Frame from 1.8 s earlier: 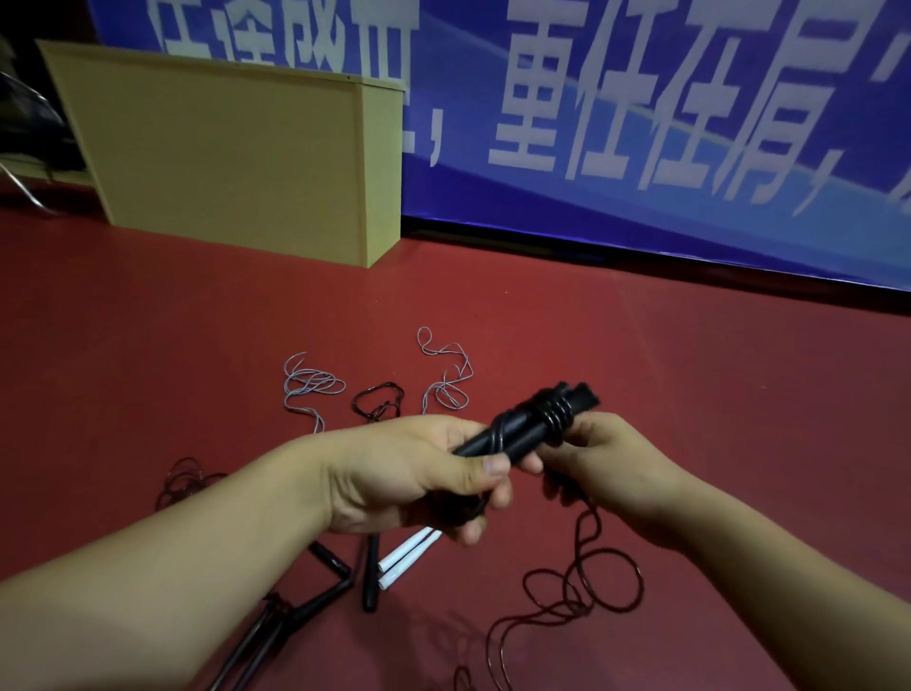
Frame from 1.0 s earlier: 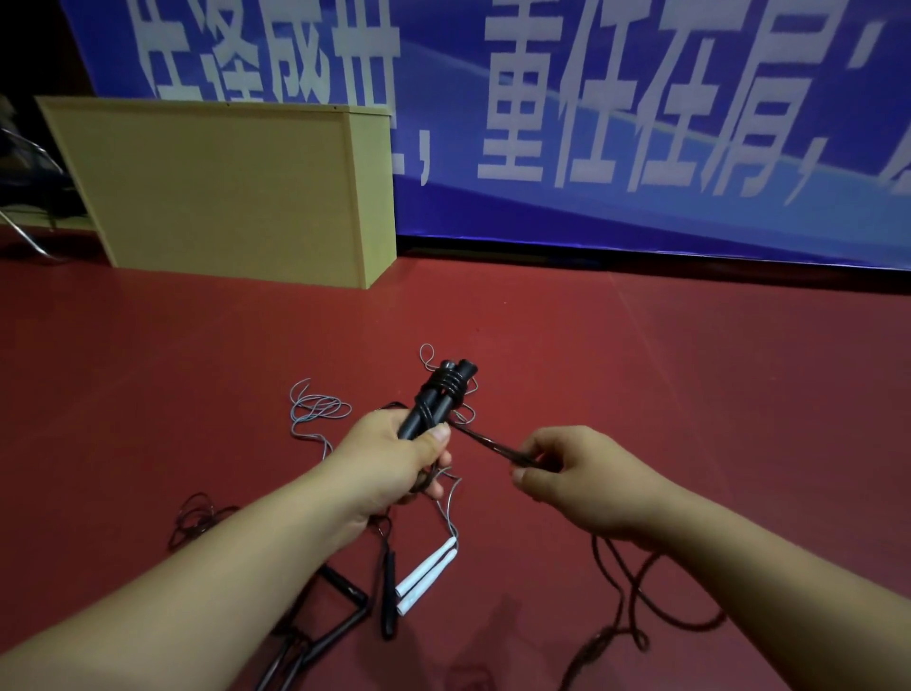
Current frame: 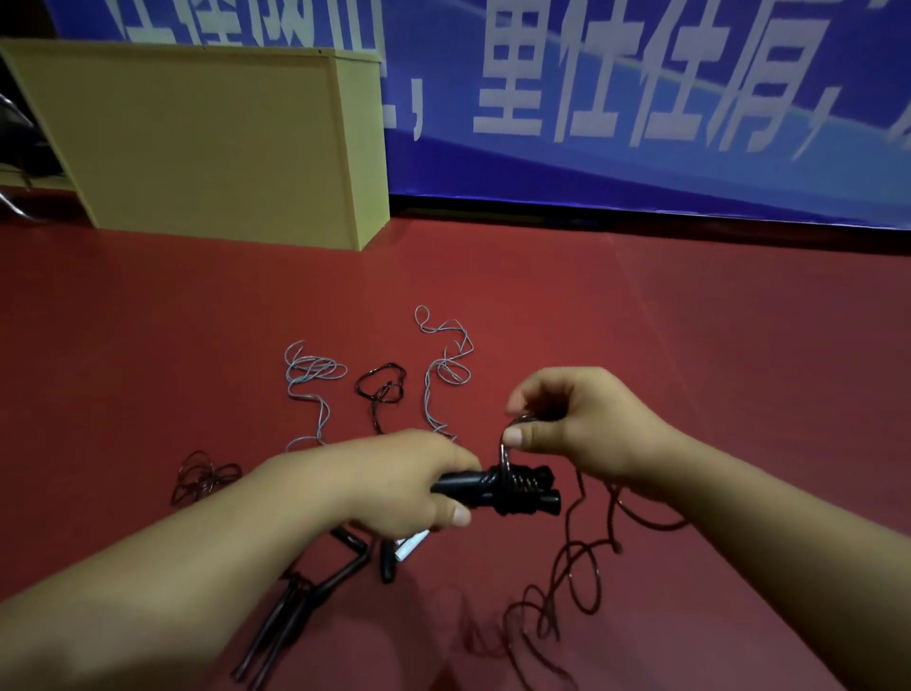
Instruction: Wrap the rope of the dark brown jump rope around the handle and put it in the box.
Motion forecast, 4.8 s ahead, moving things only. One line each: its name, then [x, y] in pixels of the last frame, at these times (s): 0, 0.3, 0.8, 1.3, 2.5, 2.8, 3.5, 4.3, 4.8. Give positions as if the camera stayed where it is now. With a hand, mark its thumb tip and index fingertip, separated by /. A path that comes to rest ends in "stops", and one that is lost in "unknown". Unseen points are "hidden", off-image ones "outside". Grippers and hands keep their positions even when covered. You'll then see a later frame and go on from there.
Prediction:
dark brown jump rope with black handles: [498, 489] [534, 485] [480, 343] [423, 348] [543, 448] [532, 353] [398, 349] [396, 371] [441, 406]
left hand: [473, 512]/[460, 505] [504, 515]/[498, 513] [490, 368]/[487, 386] [427, 373]/[419, 391] [519, 478]/[516, 478] [533, 391]/[549, 393] [388, 372]/[374, 392] [394, 386]/[382, 401] [431, 428]/[422, 425]
right hand: [504, 440]/[510, 418] [520, 440]/[527, 425] [505, 394]/[489, 427] [480, 428]/[485, 437] [536, 399]/[552, 399] [525, 370]/[540, 373] [446, 412]/[441, 433] [451, 455]/[446, 460] [461, 417]/[471, 421]

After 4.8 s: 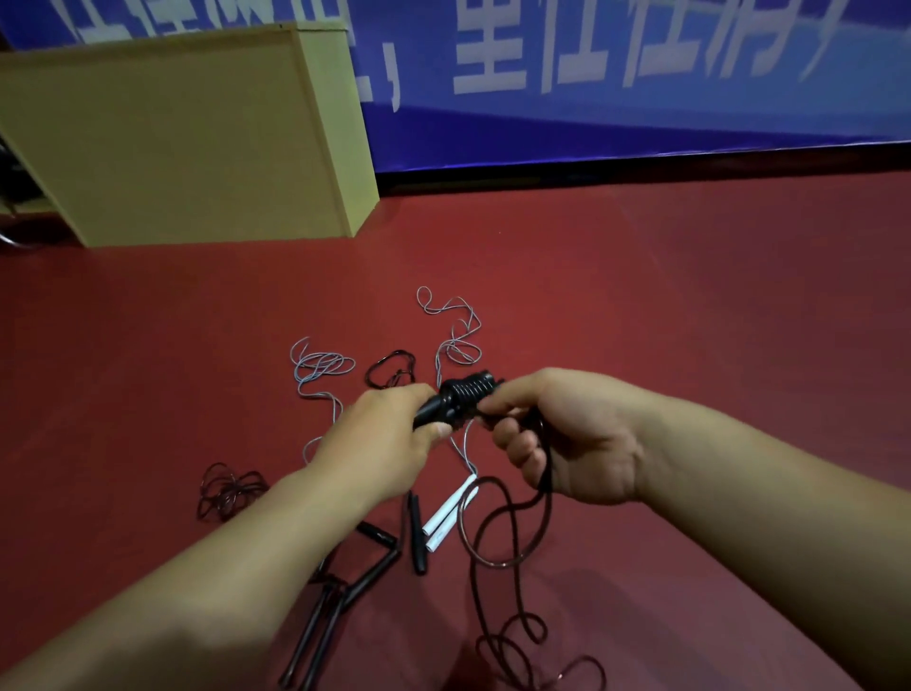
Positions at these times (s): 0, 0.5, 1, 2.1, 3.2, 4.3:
dark brown jump rope with black handles: [454, 400] [515, 452] [531, 528] [516, 409] [425, 373] [540, 350]
left hand: [446, 423]/[436, 422] [497, 467]/[474, 461] [511, 548]/[499, 541] [505, 441]/[516, 460] [424, 391]/[423, 414] [513, 411]/[538, 400]
right hand: [477, 412]/[488, 417] [519, 399]/[533, 399] [522, 444]/[519, 430] [520, 430]/[526, 455] [521, 367]/[539, 391] [541, 385]/[542, 402]

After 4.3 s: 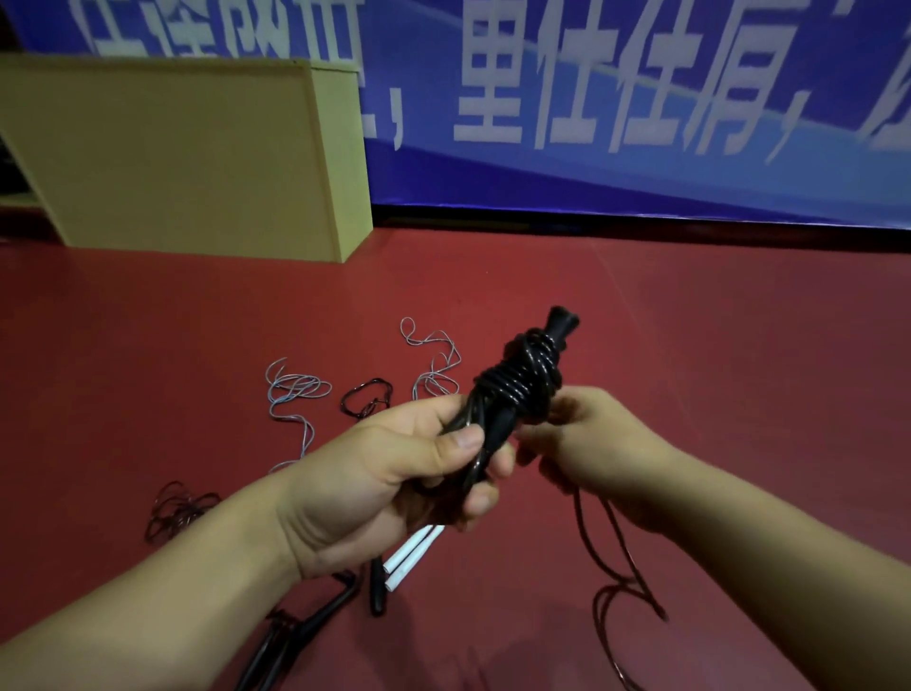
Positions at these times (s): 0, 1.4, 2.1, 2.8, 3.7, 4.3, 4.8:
dark brown jump rope with black handles: [508, 392] [381, 370] [486, 517] [499, 535] [459, 402] [421, 401] [427, 422]
left hand: [477, 449]/[501, 440] [382, 394]/[387, 407] [454, 532]/[448, 529] [470, 550]/[475, 552] [441, 435]/[449, 435] [406, 422]/[391, 435] [412, 440]/[393, 444]
right hand: [508, 424]/[508, 441] [485, 418]/[500, 446] [491, 447]/[511, 455] [516, 432]/[530, 427] [466, 451]/[455, 455] [461, 459]/[486, 482] [467, 421]/[476, 440]

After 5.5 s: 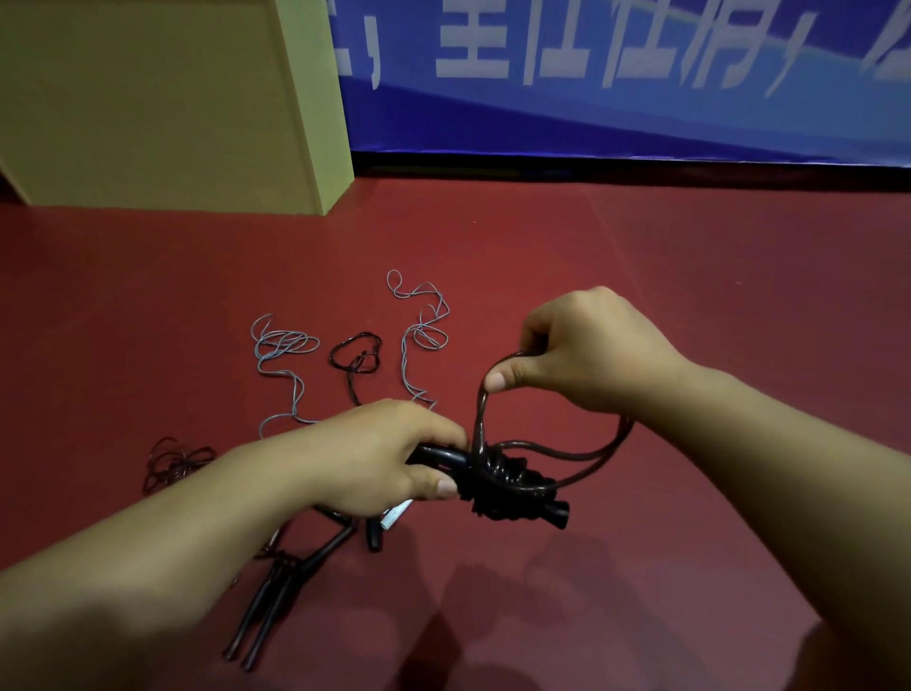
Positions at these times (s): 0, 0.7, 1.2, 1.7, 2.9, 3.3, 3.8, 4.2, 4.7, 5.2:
dark brown jump rope with black handles: [495, 483] [497, 512] [428, 308] [407, 324] [458, 441] [491, 495] [463, 316] [439, 338] [430, 352] [425, 365]
left hand: [456, 483]/[447, 477] [454, 516]/[448, 514] [414, 361]/[434, 346] [407, 347]/[401, 374] [432, 445]/[420, 438] [457, 492]/[457, 482] [417, 359]/[448, 351] [417, 341]/[402, 371] [407, 352]/[394, 382] [404, 375]/[385, 384]
right hand: [478, 382]/[535, 363] [501, 366]/[536, 374] [478, 363]/[520, 381] [426, 428]/[468, 437] [463, 392]/[457, 387] [461, 414]/[519, 393] [458, 366]/[464, 377] [440, 424]/[441, 412] [449, 446]/[437, 436] [441, 442]/[470, 442]

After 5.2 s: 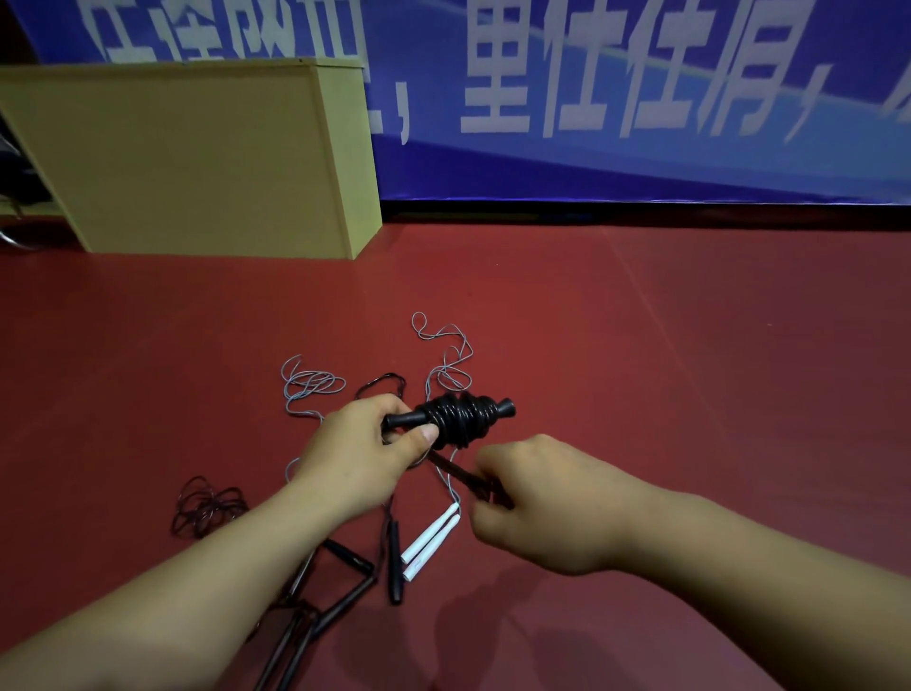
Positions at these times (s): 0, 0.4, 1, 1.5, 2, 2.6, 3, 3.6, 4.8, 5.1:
dark brown jump rope with black handles: [455, 419] [455, 438] [490, 515] [511, 481] [477, 434] [459, 442] [446, 444] [450, 464] [440, 471] [446, 465]
left hand: [433, 427]/[415, 436] [439, 442]/[422, 440] [461, 496]/[461, 490] [463, 458]/[470, 449] [477, 384]/[513, 399] [480, 335]/[489, 423] [476, 362]/[488, 401] [476, 403]/[484, 413] [457, 409]/[489, 422] [468, 394]/[498, 418]
right hand: [472, 500]/[501, 501] [494, 484]/[524, 481] [499, 444]/[509, 446] [494, 398]/[511, 450] [482, 370]/[492, 409] [490, 353]/[479, 424] [484, 404]/[465, 394] [505, 382]/[487, 360] [490, 406]/[490, 379] [485, 381]/[480, 406]

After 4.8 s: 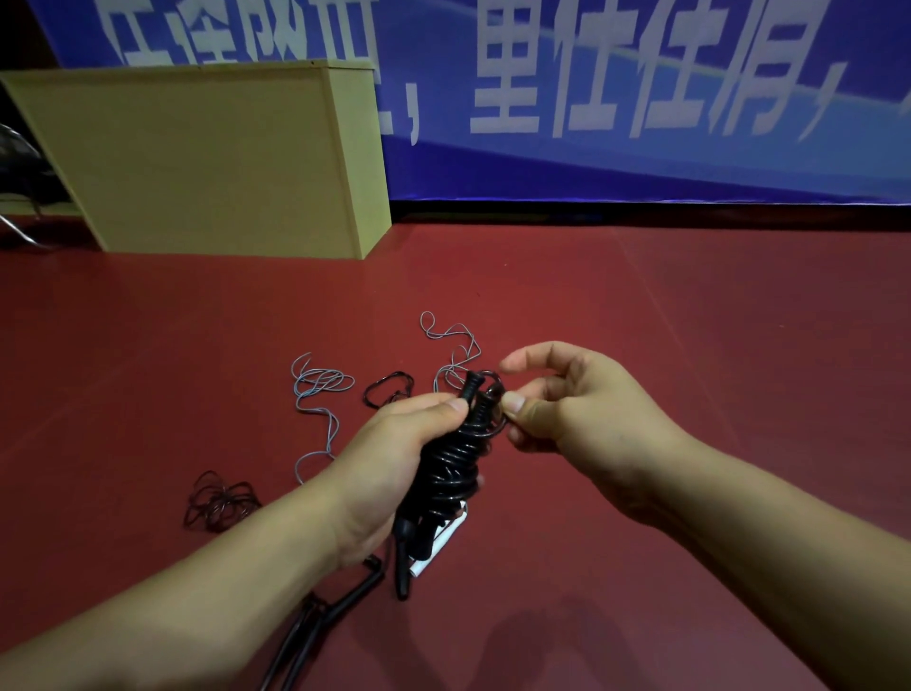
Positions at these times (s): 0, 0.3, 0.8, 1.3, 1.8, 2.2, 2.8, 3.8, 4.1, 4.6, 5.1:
dark brown jump rope with black handles: [448, 464] [454, 459] [458, 461] [454, 454] [447, 461] [418, 406] [22, 513] outside outside hidden hidden
left hand: [466, 405]/[497, 417] [477, 389]/[506, 413] [500, 415]/[490, 423] [483, 398]/[469, 429] [522, 405]/[476, 439] [484, 419]/[415, 426] [123, 515]/[41, 536] outside outside outside [372, 484]/[356, 507]
right hand: [498, 402]/[498, 375] [493, 377]/[489, 402] [492, 371]/[513, 406] [509, 360]/[525, 415] [505, 384]/[493, 409] [480, 374]/[480, 392] [171, 445]/[171, 486] outside outside outside [417, 466]/[427, 503]

